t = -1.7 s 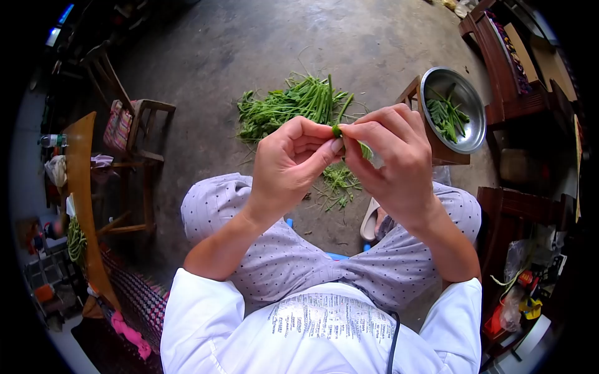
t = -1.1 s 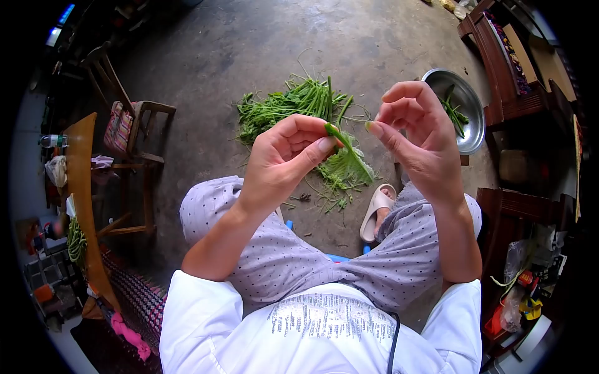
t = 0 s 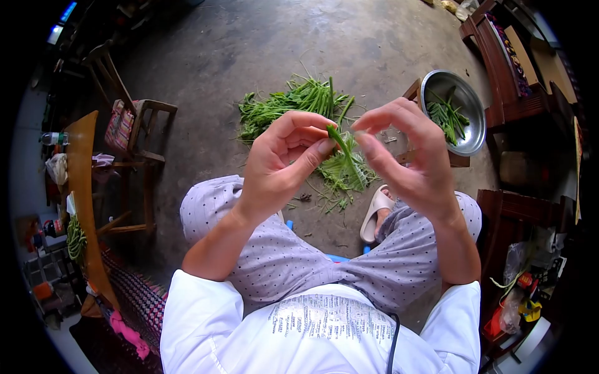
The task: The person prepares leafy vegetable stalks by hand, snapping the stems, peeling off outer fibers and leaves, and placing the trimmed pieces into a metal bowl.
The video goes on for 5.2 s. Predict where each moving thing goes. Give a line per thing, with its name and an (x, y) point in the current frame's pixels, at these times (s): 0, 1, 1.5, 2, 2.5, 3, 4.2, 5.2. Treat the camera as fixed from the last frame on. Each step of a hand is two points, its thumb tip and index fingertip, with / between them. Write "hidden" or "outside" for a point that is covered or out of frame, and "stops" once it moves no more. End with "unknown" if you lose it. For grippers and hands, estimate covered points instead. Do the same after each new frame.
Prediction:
green stalk with leaves: (346, 153) (339, 156) (339, 156) (342, 156) (335, 145) (331, 144) (315, 137) (335, 153)
left hand: (327, 147)/(329, 123) (327, 140)/(331, 127) (325, 140)/(330, 129) (326, 138)/(330, 127) (308, 125)/(314, 117) (300, 113)/(307, 107) (287, 111)/(291, 90) (323, 127)/(327, 117)
right hand: (373, 135)/(364, 128) (346, 143)/(342, 141) (346, 141)/(342, 140) (346, 140)/(342, 141) (356, 135)/(349, 132) (371, 130)/(361, 120) (375, 155)/(380, 152) (347, 139)/(347, 129)

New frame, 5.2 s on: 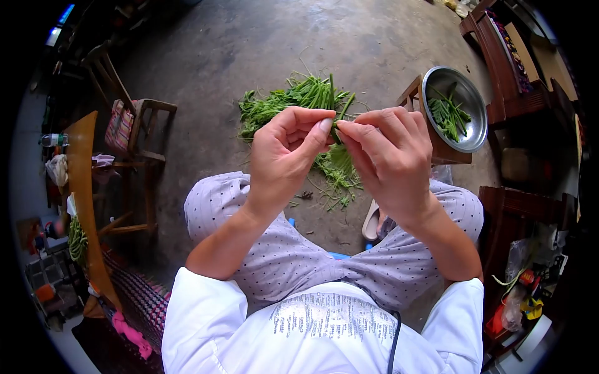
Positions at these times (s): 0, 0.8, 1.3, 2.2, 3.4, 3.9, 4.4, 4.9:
green stalk with leaves: (339, 150) (338, 134) (317, 120) (333, 136) (315, 131) (349, 132) (353, 132) (365, 130)
left hand: (326, 123)/(330, 114) (325, 122)/(329, 113) (279, 98)/(286, 90) (295, 108)/(303, 99) (278, 104)/(286, 95) (307, 120)/(317, 111) (316, 128)/(327, 121) (315, 124)/(312, 97)
right hand: (351, 136)/(350, 126) (351, 132)/(353, 125) (377, 133)/(373, 132) (355, 157)/(357, 125) (369, 142)/(365, 111) (369, 127)/(355, 130) (381, 115)/(359, 121) (390, 110)/(368, 115)

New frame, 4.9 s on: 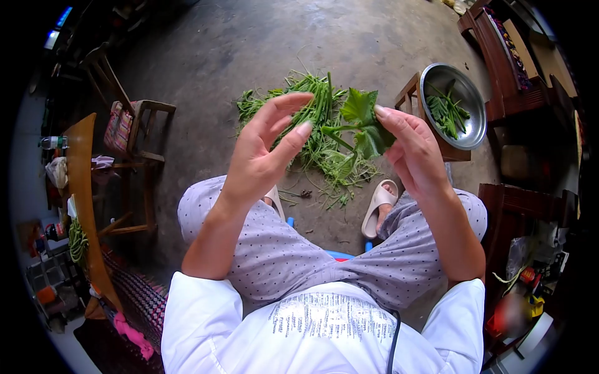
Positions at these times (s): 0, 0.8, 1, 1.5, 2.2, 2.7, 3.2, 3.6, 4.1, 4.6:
green stalk with leaves: (359, 127) (351, 132) (346, 125) (346, 127) (338, 128) (342, 123) (344, 126) (349, 132) (342, 129) (352, 135)
left hand: (307, 122)/(305, 94) (322, 134)/(329, 136) (325, 135)/(330, 136) (326, 140)/(332, 139) (327, 139)/(330, 139) (325, 137)/(331, 136) (325, 139)/(331, 137) (323, 137)/(329, 133) (296, 124)/(310, 123) (317, 139)/(330, 138)
right hand: (384, 107)/(362, 112) (368, 134)/(375, 126) (351, 143)/(352, 133) (349, 143)/(347, 133) (346, 143)/(343, 138) (353, 138)/(353, 132) (350, 146)/(352, 139) (362, 136)/(364, 127) (377, 128)/(376, 105) (371, 115)/(373, 101)

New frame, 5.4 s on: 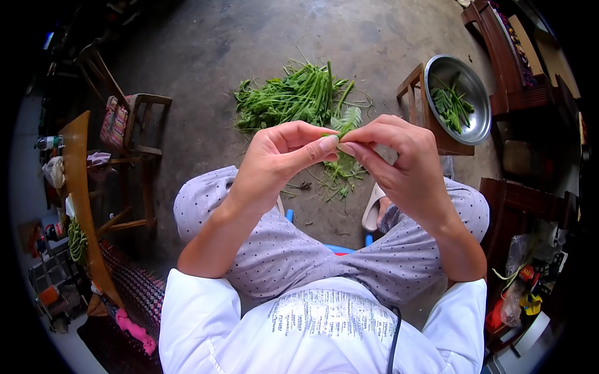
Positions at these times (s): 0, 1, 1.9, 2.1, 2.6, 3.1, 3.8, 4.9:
green stalk with leaves: (344, 129) (345, 131) (343, 117) (346, 112) (347, 106) (340, 105) (340, 117) (342, 114)
left hand: (325, 142)/(333, 136) (324, 134)/(331, 134) (328, 127)/(333, 120) (328, 124)/(333, 117) (334, 123)/(335, 113) (304, 97)/(314, 94) (310, 107)/(321, 102) (332, 121)/(335, 113)
right hand: (352, 149)/(350, 138) (354, 147)/(351, 141) (352, 136)/(354, 131) (352, 132)/(355, 127) (358, 126)/(360, 120) (376, 104)/(365, 112) (354, 141)/(349, 128) (346, 134)/(345, 131)

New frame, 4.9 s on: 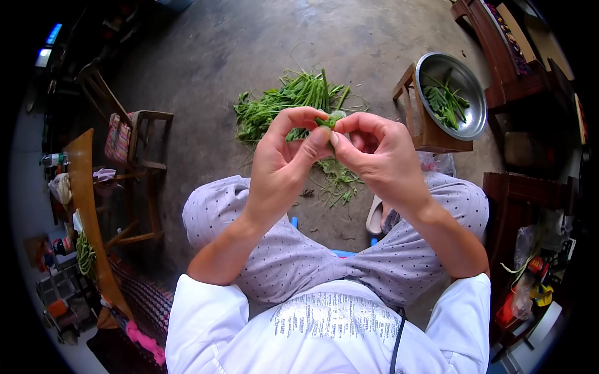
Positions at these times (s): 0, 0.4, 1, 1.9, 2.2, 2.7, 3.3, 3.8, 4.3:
green stalk with leaves: (329, 122) (331, 115) (327, 123) (304, 119) (293, 114) (288, 120) (300, 143) (327, 159) (327, 159)
left hand: (319, 129)/(322, 121) (329, 137)/(324, 129) (322, 130)/(323, 127) (271, 104)/(287, 106) (244, 99)/(259, 98) (258, 104)/(260, 91) (283, 123)/(287, 115) (316, 138)/(319, 131) (319, 140)/(320, 131)
right hand: (335, 140)/(335, 138) (341, 135)/(345, 131) (339, 138)/(343, 130) (342, 144)/(341, 147) (365, 167)/(370, 166) (356, 190)/(343, 170) (356, 183)/(353, 179) (344, 149)/(342, 138) (340, 148)/(340, 138)

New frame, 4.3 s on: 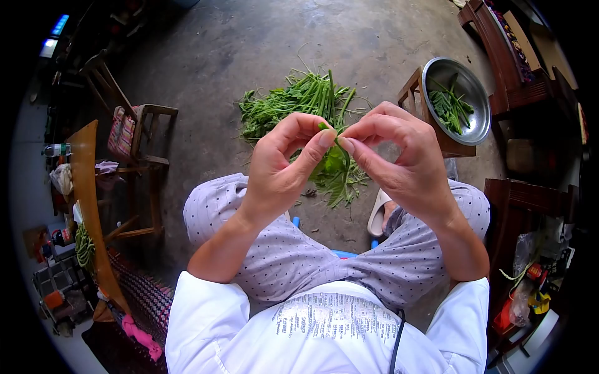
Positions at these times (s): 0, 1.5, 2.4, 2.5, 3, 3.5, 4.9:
left hand: (328, 138)/(329, 129) (318, 123)/(328, 118) (326, 133)/(322, 118) (330, 135)/(328, 123) stops
right hand: (348, 146)/(349, 136) (364, 123)/(359, 122) (358, 134)/(353, 124) (355, 135)/(354, 126) (356, 138)/(357, 129) (355, 133)/(354, 124) (347, 136)/(353, 133)

